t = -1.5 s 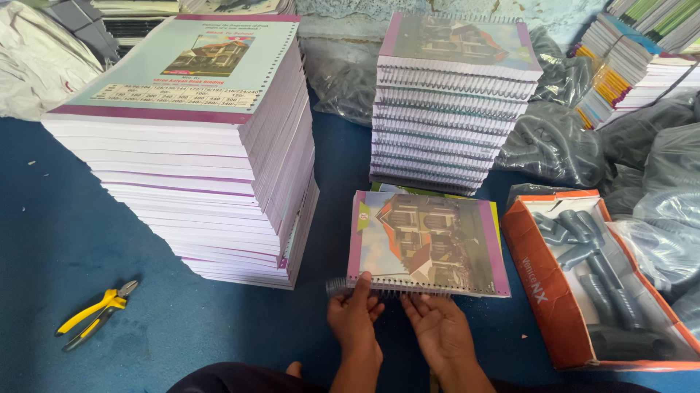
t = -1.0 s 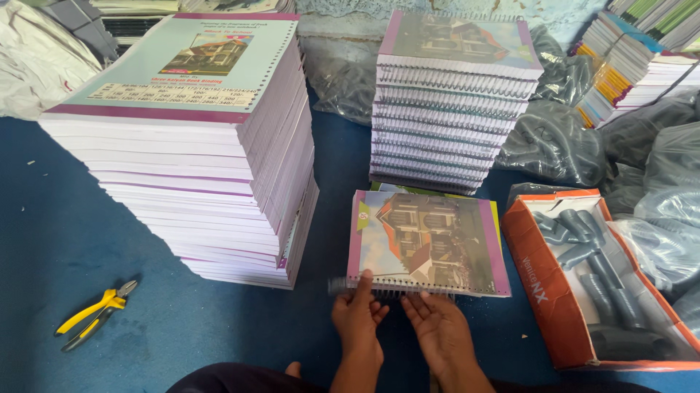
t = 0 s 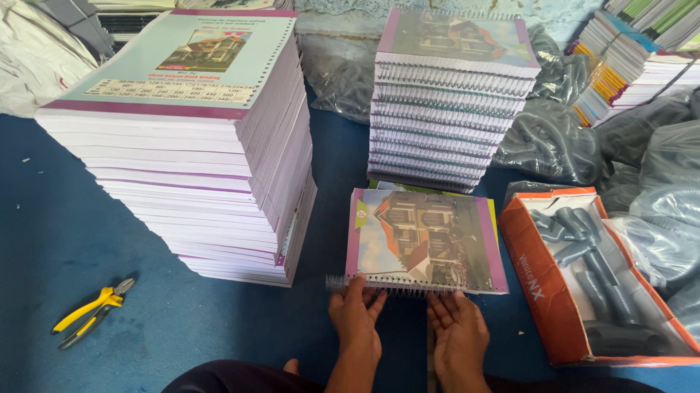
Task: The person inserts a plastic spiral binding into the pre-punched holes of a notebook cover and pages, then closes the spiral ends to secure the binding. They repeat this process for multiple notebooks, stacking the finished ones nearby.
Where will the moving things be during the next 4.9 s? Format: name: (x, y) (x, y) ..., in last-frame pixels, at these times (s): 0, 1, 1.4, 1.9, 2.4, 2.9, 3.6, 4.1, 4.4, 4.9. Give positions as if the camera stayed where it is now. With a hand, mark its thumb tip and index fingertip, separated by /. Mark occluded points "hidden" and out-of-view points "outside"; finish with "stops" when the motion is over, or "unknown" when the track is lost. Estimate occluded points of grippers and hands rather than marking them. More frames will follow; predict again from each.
left hand: (361, 274)/(359, 277) (351, 281)/(357, 276) (351, 281)/(350, 280) (354, 275)/(360, 277) (354, 275)/(362, 279) (356, 275)/(358, 274) (364, 269)/(355, 278) (354, 279)/(342, 279) (351, 270)/(350, 280) (353, 274)/(354, 282)
right hand: (460, 294)/(452, 291) (450, 280)/(439, 281) (457, 277)/(437, 281) (438, 291)/(437, 286) (436, 290)/(432, 289) (435, 283)/(430, 287) (464, 290)/(459, 291) (465, 275)/(445, 287) (443, 289)/(442, 281) (435, 285)/(431, 284)

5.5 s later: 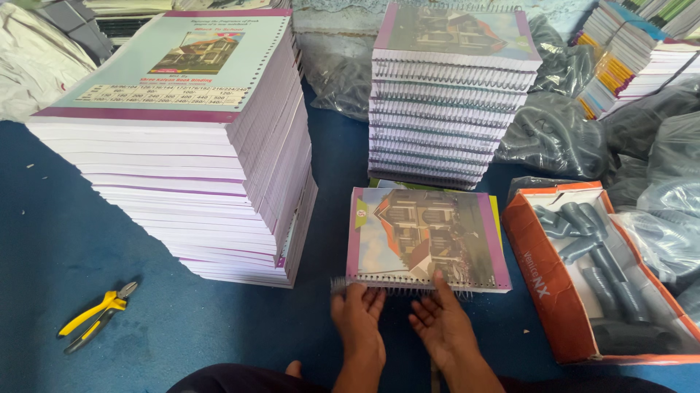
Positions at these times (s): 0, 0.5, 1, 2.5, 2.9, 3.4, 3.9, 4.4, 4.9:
left hand: (358, 279)/(355, 275) (358, 275)/(348, 276) (357, 270)/(351, 283) (363, 271)/(359, 281) (374, 278)/(361, 283) (363, 275)/(353, 284) (354, 277)/(352, 275) (344, 270)/(350, 274) (358, 274)/(347, 282)
right hand: (438, 277)/(428, 293) (440, 271)/(429, 287) (469, 287)/(458, 285) (439, 287)/(435, 279) (439, 286)/(431, 282) (447, 282)/(440, 280) (461, 281)/(453, 285) (477, 293)/(470, 291) (479, 277)/(460, 288)

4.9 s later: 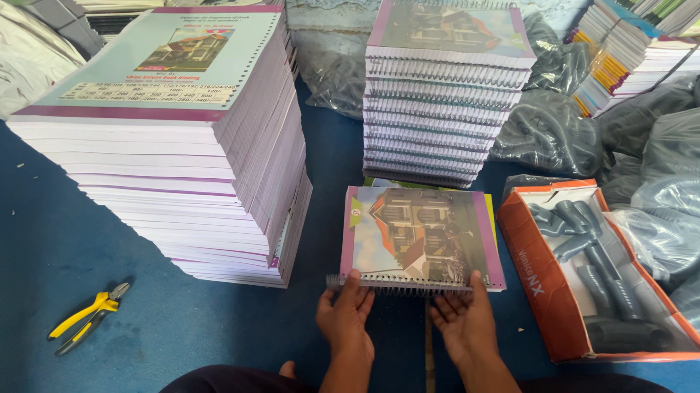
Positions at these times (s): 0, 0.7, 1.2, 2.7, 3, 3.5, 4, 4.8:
left hand: (354, 274)/(343, 282) (361, 267)/(359, 281) (372, 271)/(368, 281) (354, 268)/(357, 280) (351, 279)/(349, 276) (346, 269)/(353, 277) (351, 273)/(352, 279) (372, 277)/(360, 274)
right hand: (476, 276)/(457, 287) (453, 285)/(449, 276) (450, 286)/(444, 280) (483, 296)/(473, 292) (479, 283)/(472, 289) (480, 283)/(467, 280) (460, 283)/(455, 276) (461, 275)/(453, 291)

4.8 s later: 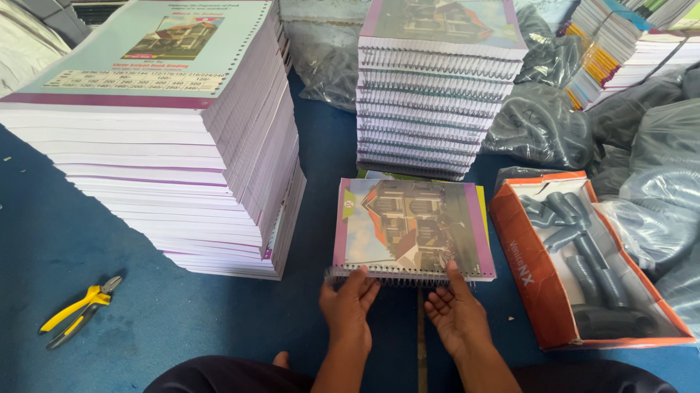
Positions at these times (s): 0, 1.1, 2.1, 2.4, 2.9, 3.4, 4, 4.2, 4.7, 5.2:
left hand: (362, 267)/(352, 265) (376, 263)/(375, 274) (339, 259)/(337, 272) (379, 268)/(363, 262) (352, 265)/(361, 265) (337, 265)/(350, 264) (334, 264)/(339, 262) (344, 264)/(338, 273) (346, 273)/(337, 264) (351, 262)/(343, 271)
right hand: (451, 265)/(444, 281) (476, 282)/(465, 280) (475, 273)/(454, 276) (448, 270)/(443, 276) (416, 265)/(421, 271) (435, 272)/(431, 271) (469, 281)/(454, 274) (469, 280)/(454, 275) (472, 272)/(451, 275) (471, 270)/(450, 279)

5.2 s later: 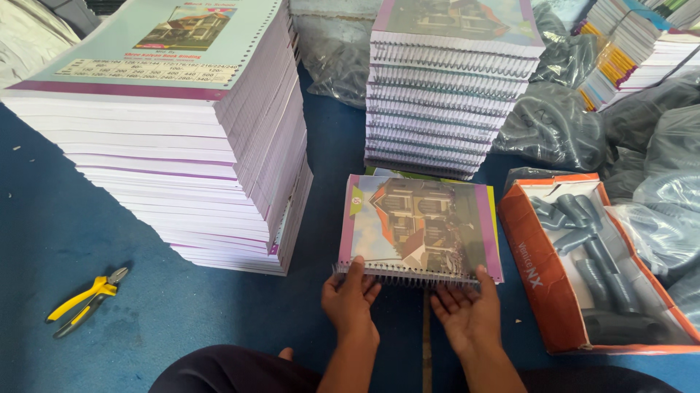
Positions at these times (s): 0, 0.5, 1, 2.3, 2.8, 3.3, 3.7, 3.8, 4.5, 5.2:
left hand: (359, 261)/(351, 269) (372, 263)/(360, 263) (390, 265)/(378, 268) (348, 260)/(352, 262) (353, 258)/(337, 271) (356, 256)/(348, 267) (364, 256)/(355, 269) (363, 256)/(357, 269) (355, 262)/(352, 257) (358, 261)/(349, 269)
right hand: (480, 271)/(458, 280) (469, 270)/(453, 274) (438, 272)/(434, 272) (430, 276)/(432, 272) (427, 272)/(428, 273) (439, 274)/(437, 274) (463, 272)/(453, 274) (481, 283)/(471, 282) (486, 270)/(471, 282) (470, 274)/(454, 277)

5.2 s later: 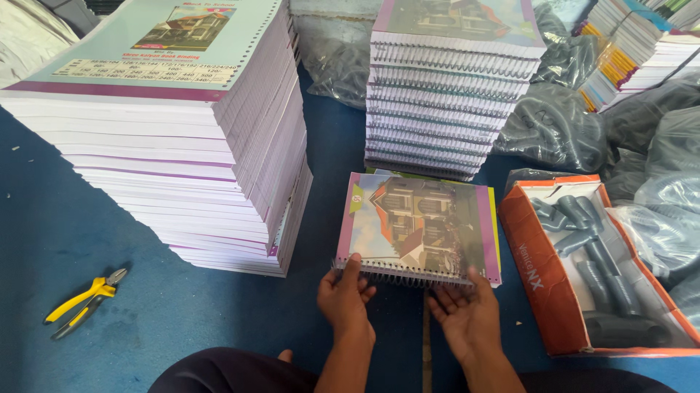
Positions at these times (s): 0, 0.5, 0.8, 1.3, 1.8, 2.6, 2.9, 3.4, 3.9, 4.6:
left hand: (358, 260)/(349, 268) (360, 256)/(350, 267) (375, 261)/(356, 260) (353, 258)/(340, 265) (350, 254)/(340, 262) (340, 261)/(337, 258) (353, 256)/(341, 266) (349, 253)/(332, 268) (367, 259)/(349, 268) (352, 263)/(345, 266)
right hand: (470, 273)/(454, 276) (448, 274)/(439, 274) (433, 266)/(429, 280) (437, 266)/(430, 271) (462, 268)/(452, 272) (490, 275)/(479, 279) (492, 279)/(477, 275) (487, 276)/(475, 273) (471, 276)/(467, 273) (454, 270)/(447, 279)

